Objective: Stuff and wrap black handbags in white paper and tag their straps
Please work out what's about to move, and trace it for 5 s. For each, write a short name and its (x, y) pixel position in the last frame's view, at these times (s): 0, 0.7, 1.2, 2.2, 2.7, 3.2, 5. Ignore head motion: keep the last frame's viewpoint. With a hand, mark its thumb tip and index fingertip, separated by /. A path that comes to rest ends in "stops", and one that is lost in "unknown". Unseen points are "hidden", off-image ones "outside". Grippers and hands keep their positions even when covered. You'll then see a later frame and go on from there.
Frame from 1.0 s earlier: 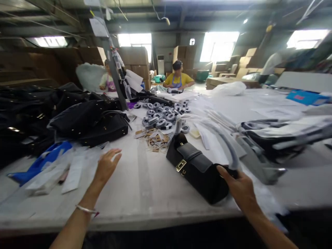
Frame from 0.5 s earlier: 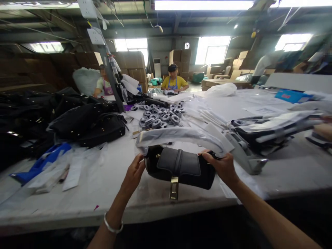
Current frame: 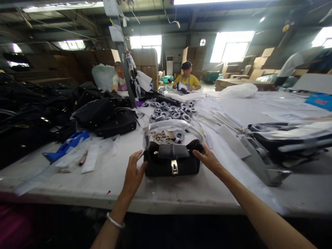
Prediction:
black handbag with gold clasp: (172, 159) (172, 159) (170, 160) (175, 178) (177, 175) (175, 176) hidden
left hand: (144, 162)/(142, 152) (150, 164)/(145, 151) (151, 157)/(146, 153) (165, 189)/(171, 178) (167, 184)/(173, 176) (169, 190)/(173, 174) unknown
right hand: (193, 151)/(195, 148) (194, 166)/(197, 150) (191, 164)/(195, 156) (185, 202)/(176, 179) (178, 175)/(175, 176) (181, 182)/(174, 169) (175, 145)/(171, 144)

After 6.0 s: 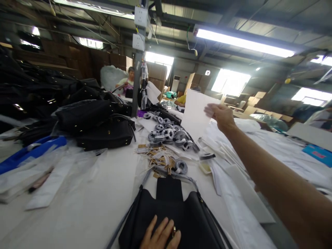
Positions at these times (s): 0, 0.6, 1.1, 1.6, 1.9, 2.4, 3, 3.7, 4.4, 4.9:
black handbag with gold clasp: hidden (164, 223) (169, 237) (170, 236) outside (173, 233) (171, 228) (172, 232) (170, 232) (174, 234)
white wrapping paper sheet: (198, 116) outside (196, 235) (177, 222) (182, 229) (176, 223) (174, 219) (175, 221) (173, 224) (175, 231)
right hand: (209, 107)/(206, 109) outside/(177, 238) outside/(192, 228) outside/(167, 245) outside/(169, 248) (186, 248)/(178, 242) (180, 242)/(176, 241) (177, 244)/(173, 240) (175, 210)/(171, 212) (174, 211)/(173, 207)

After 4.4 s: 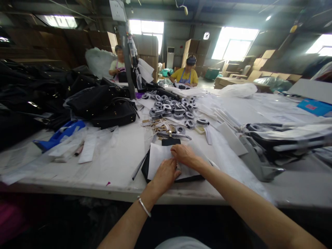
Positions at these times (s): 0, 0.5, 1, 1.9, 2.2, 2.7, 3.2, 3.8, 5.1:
white wrapping paper sheet: (174, 159) (176, 164) (175, 165) (176, 165) (176, 165) (175, 171) (176, 170) (176, 168) hidden
left hand: (178, 172)/(179, 164) (172, 156)/(172, 155) (174, 155)/(167, 154) (166, 154)/(166, 152) (164, 155)/(167, 153) (157, 154)/(162, 150) (158, 155)/(163, 151) (174, 176)/(176, 177) unknown
right hand: (174, 152)/(172, 154) (174, 154)/(173, 153) (173, 152)/(177, 155) (176, 148)/(182, 139) (179, 145)/(183, 137) (178, 168)/(173, 165) (177, 173)/(173, 166) (178, 172)/(176, 172) (231, 138)/(233, 134)

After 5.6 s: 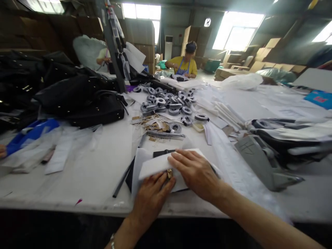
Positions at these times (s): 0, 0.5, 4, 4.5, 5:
white rectangular foam pad: (171, 163) (171, 174) hidden hidden hidden
long white foam insert: hidden hidden (233, 114) (233, 115) (274, 129)
left hand: (166, 188)/(174, 179) (164, 193)/(170, 187) unknown
right hand: (182, 163)/(171, 158) (181, 185)/(168, 177) (238, 113)/(238, 110) (237, 115)/(235, 113) (282, 110)/(282, 118)

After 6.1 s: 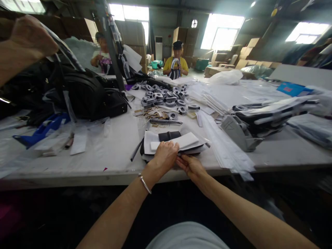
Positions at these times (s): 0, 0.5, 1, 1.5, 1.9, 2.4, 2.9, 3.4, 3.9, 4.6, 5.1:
black handbag with gold clasp: (171, 145) (172, 146) (172, 147) (172, 141) (170, 144) (170, 143) (170, 140) (166, 133) (162, 130) (170, 145) (159, 129)
white wrapping paper sheet: (171, 142) (171, 143) (171, 144) (170, 138) (167, 140) (164, 138) (162, 135) (146, 134) (147, 129) (169, 144) (151, 113)
white rectangular foam pad: (174, 143) (175, 144) (174, 145) (173, 137) (169, 140) (165, 139) (165, 137) (159, 127) (156, 123) (170, 148) (169, 143)
long white foam insert: hidden hidden hidden hidden hidden (184, 145) (182, 143) (170, 133) (167, 130) (162, 131) (158, 131)
translucent wrapping strip: hidden hidden hidden hidden hidden (223, 143) (230, 142) (198, 164) (175, 160) (180, 129) (181, 146)
left hand: (175, 153)/(177, 147) (172, 156)/(177, 147) (173, 155)/(176, 146) (169, 149)/(178, 140) (169, 148)/(175, 140) (162, 149)/(169, 140) (161, 148)/(167, 138) (156, 141)/(155, 132) (155, 141)/(151, 131) (164, 155)/(171, 150) (150, 140)/(142, 135)

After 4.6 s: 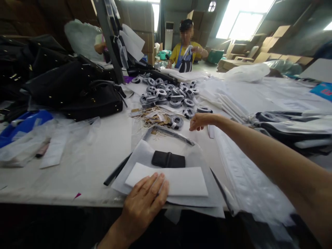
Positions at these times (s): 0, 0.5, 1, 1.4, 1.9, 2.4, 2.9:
black handbag with gold clasp: (167, 176) (154, 148) (169, 166) (171, 171) (169, 171) (170, 173) (167, 171)
white wrapping paper sheet: (167, 174) (144, 123) (165, 160) (172, 168) (167, 169) (169, 169) (163, 167)
white rectangular foam pad: (167, 181) (166, 173) (165, 166) (173, 174) (172, 177) (172, 176) (168, 173)
long white foam insert: (158, 151) (153, 151) (188, 188) hidden hidden hidden hidden
translucent wrapping strip: (184, 145) (185, 181) (185, 181) (187, 143) (181, 142) (186, 151) (192, 194)
left hand: (157, 195)/(169, 185) (138, 166)/(128, 158) (163, 184)/(167, 172) (167, 188)/(175, 179) (167, 189)/(175, 180) (168, 189)/(175, 180) (171, 185)/(177, 176)
right hand: (191, 132)/(193, 131) (202, 138)/(201, 139) (195, 151)/(196, 152) (188, 140)/(188, 141) (182, 145)/(184, 143) (185, 140)/(187, 124) (189, 187)/(187, 168)

